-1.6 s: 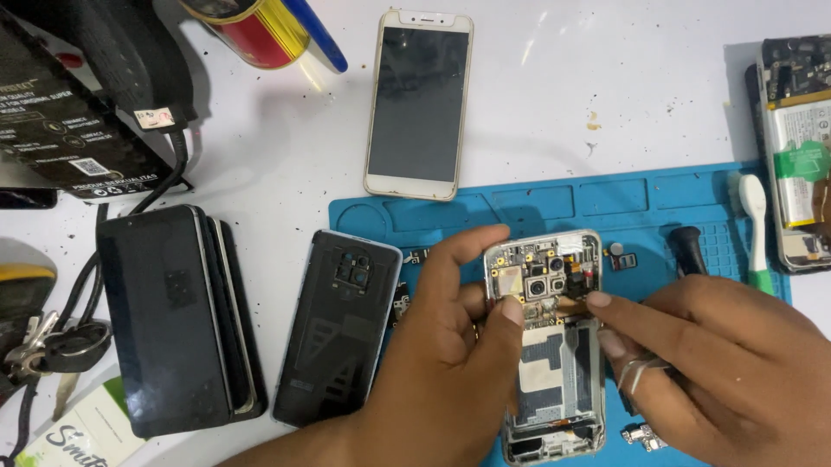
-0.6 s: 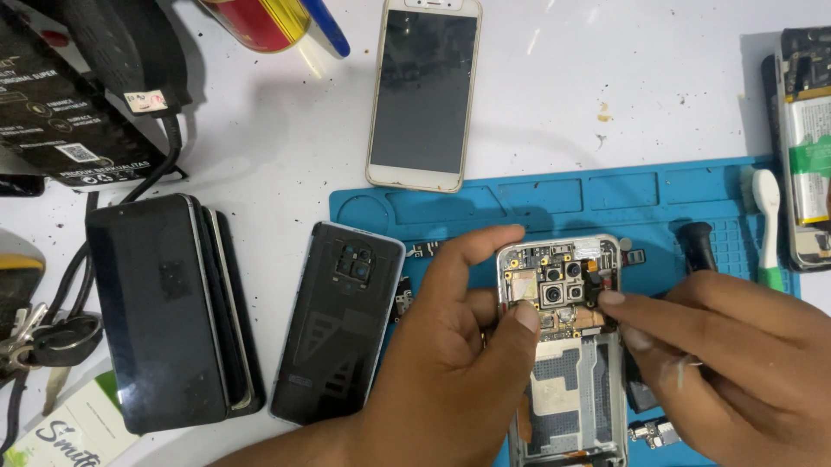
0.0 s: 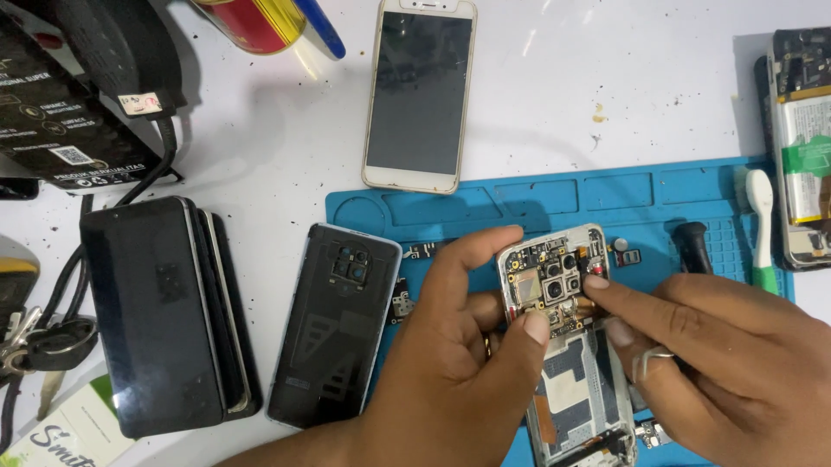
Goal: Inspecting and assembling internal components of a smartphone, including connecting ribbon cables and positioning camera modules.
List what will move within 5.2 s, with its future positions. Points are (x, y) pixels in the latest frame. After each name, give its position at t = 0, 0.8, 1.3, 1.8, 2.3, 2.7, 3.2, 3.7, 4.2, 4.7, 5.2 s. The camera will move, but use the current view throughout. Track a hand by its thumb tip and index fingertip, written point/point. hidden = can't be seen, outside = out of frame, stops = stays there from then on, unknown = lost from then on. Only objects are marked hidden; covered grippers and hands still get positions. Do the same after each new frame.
opened smartphone chassis with exposed motherboard: (569, 350) (555, 361) (538, 368) (539, 371) (537, 366) (530, 366) (532, 369) (540, 376) (537, 380) (536, 386) (538, 394)
curved metal tweezers: (656, 358) (642, 360) (668, 390) (668, 380) (645, 394) (625, 388) (637, 394) (643, 380) (629, 385) (620, 387) (629, 413)
left hand: (541, 318)/(520, 234) (519, 303)/(513, 231) (511, 298)/(515, 218) (517, 312)/(518, 214) (513, 305)/(511, 218) (510, 301)/(504, 221) (514, 305)/(513, 226) (525, 327)/(542, 232) (525, 332)/(543, 233) (524, 337)/(554, 258) (533, 351)/(561, 262)
right hand: (633, 354)/(600, 277) (621, 346)/(580, 286) (631, 366)/(589, 316) (650, 366)/(597, 317) (621, 370)/(584, 309) (616, 363)/(578, 307) (612, 357)/(580, 320) (611, 368)/(585, 308) (609, 360)/(580, 315) (624, 381)/(579, 328) (612, 379)/(578, 342)

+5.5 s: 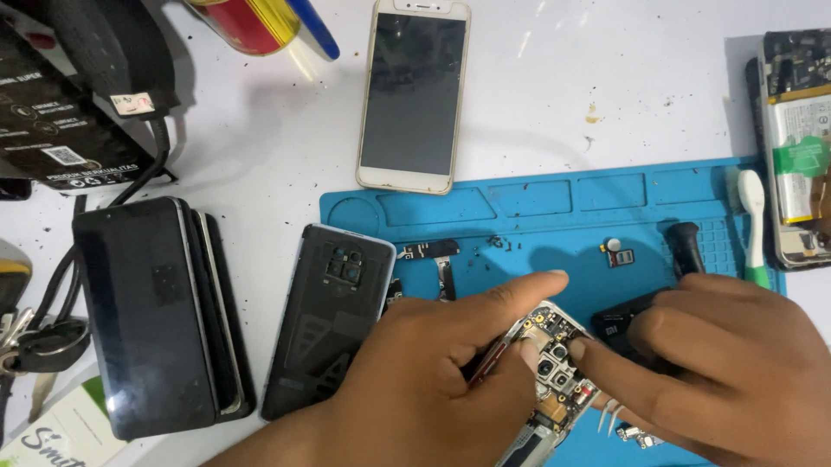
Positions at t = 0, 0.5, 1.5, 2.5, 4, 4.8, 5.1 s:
opened smartphone chassis with exposed motherboard: (530, 396) (531, 395) (500, 346) (506, 281) (468, 237) (473, 238) (476, 242)
curved metal tweezers: (613, 410) (641, 430) (703, 224) (652, 224) stops
small charging port circuit board: (641, 436) (641, 436) (641, 436) (641, 431) (579, 317) (579, 317) hidden
tiny round silver vibration motor: (613, 244) (613, 244) (613, 244) (613, 244) (621, 245) (615, 253) (571, 310)
left hand: (523, 346)/(556, 266) (523, 346)/(557, 261) (475, 251)/(473, 182) (462, 244)/(447, 183) (390, 208)/(411, 136) (407, 218)/(415, 140) (424, 230)/(428, 143)
right hand: (611, 410)/(573, 350) (608, 405)/(581, 351) (679, 221)/(688, 184) (658, 441)/(653, 419) (643, 277)/(622, 244) (627, 281)/(622, 254) (606, 363)/(561, 319)

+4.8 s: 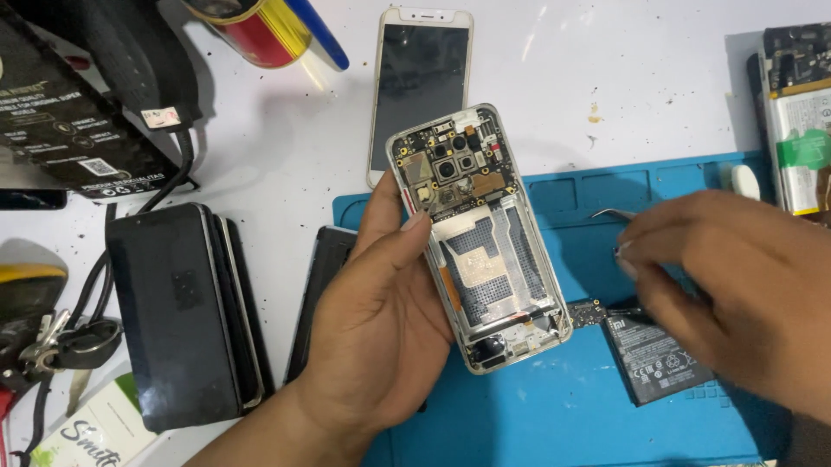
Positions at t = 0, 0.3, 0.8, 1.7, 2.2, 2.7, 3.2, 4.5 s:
opened smartphone chassis with exposed motherboard: (479, 239) (483, 243) (495, 257) (486, 249) (488, 251) (484, 247) (478, 239) (479, 242)
tiny round silver vibration motor: (619, 250) (577, 306) hidden hidden hidden hidden hidden hidden
left hand: (417, 221)/(423, 147) (432, 232)/(435, 150) (456, 244)/(456, 161) (443, 236)/(447, 159) (449, 237)/(452, 161) (420, 231)/(437, 152) (388, 236)/(424, 144) (392, 267)/(405, 151)
right hand: (632, 278)/(626, 251) (612, 357)/(566, 315) (572, 394)/(520, 352) (575, 378)/(532, 332) (574, 391)/(547, 358) (565, 378)/(540, 343) (568, 371)/(568, 315) (575, 350)/(555, 321)

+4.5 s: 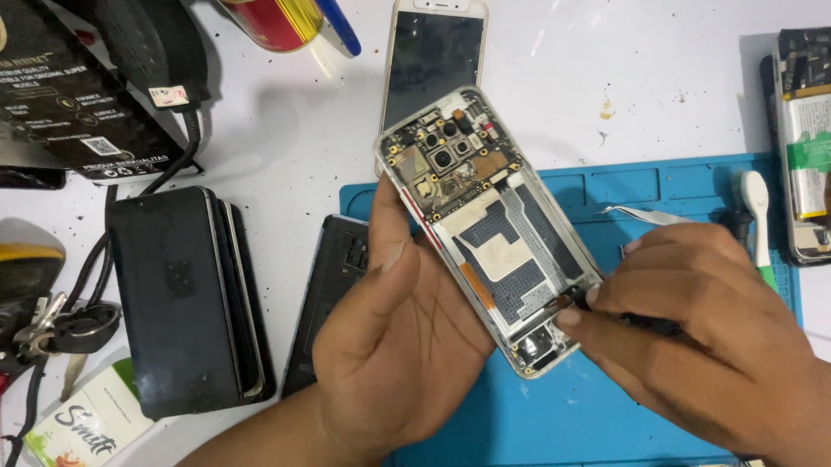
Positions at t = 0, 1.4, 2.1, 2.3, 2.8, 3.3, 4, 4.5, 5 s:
opened smartphone chassis with exposed motherboard: (493, 233) (494, 224) (506, 207) (504, 207) (507, 213) (509, 212) (508, 208) (498, 205) (494, 205)
left hand: (407, 256)/(419, 140) (482, 292)/(435, 149) (546, 323)/(427, 161) (547, 320)/(425, 164) (552, 330)/(440, 153) (542, 322)/(444, 152) (541, 317)/(432, 149) (528, 306)/(406, 142) (513, 304)/(417, 161)
right hand: (582, 347)/(564, 317) (607, 334)/(565, 330) (610, 370)/(564, 342) (596, 365)/(561, 329) (592, 382)/(600, 325) (577, 383)/(592, 313) (580, 385)/(584, 301) (801, 217)/(784, 152) (750, 214)/(745, 177)

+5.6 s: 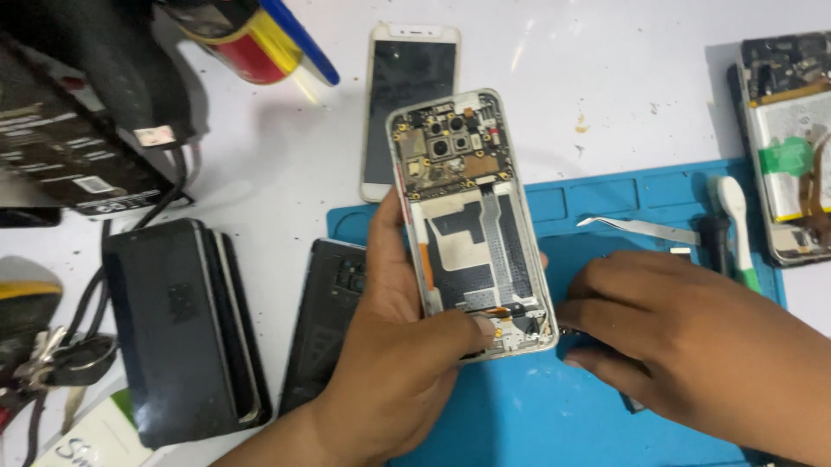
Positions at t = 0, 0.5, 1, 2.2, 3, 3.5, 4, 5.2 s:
opened smartphone chassis with exposed motherboard: (473, 226) (462, 219) (439, 222) (430, 248) (435, 246) (439, 251) (458, 254) (481, 207)
small charging port circuit board: (569, 337) (580, 320) (588, 339) (581, 316) (562, 307) (560, 306) (552, 329) (545, 324)
left hand: (490, 318)/(422, 171) (486, 320)/(414, 169) (463, 301)/(396, 176) (458, 297)/(468, 202) (461, 297)/(467, 199) (456, 288)/(464, 198) (458, 280)/(426, 198) (526, 337)/(415, 165)
right hand: (582, 372)/(558, 326) (601, 342)/(573, 304) (603, 401)/(578, 372) (602, 378)/(582, 344) (589, 382)/(566, 327) (590, 377)/(564, 319) (581, 348)/(557, 289) (577, 335)/(558, 291)

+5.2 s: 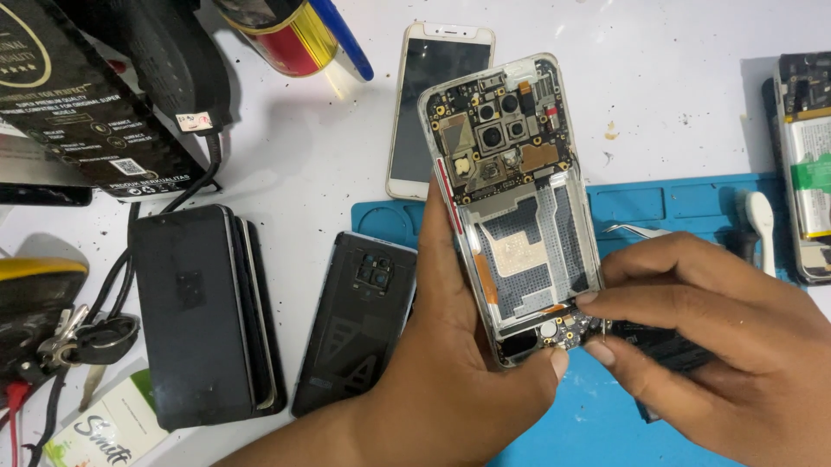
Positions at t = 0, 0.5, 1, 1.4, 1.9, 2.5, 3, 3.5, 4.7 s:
left hand: (556, 343)/(448, 167) (551, 340)/(443, 166) (548, 343)/(440, 169) (548, 342)/(436, 166) (552, 341)/(435, 166) (546, 340)/(450, 160) (547, 339)/(444, 165) (546, 343)/(442, 163) (556, 329)/(465, 175)
right hand: (600, 344)/(582, 299) (603, 346)/(587, 305) (606, 356)/(598, 298) (609, 360)/(601, 306) (607, 359)/(596, 307) (602, 352)/(583, 292) (601, 349)/(586, 292) (608, 352)/(592, 294) (598, 345)/(591, 326)

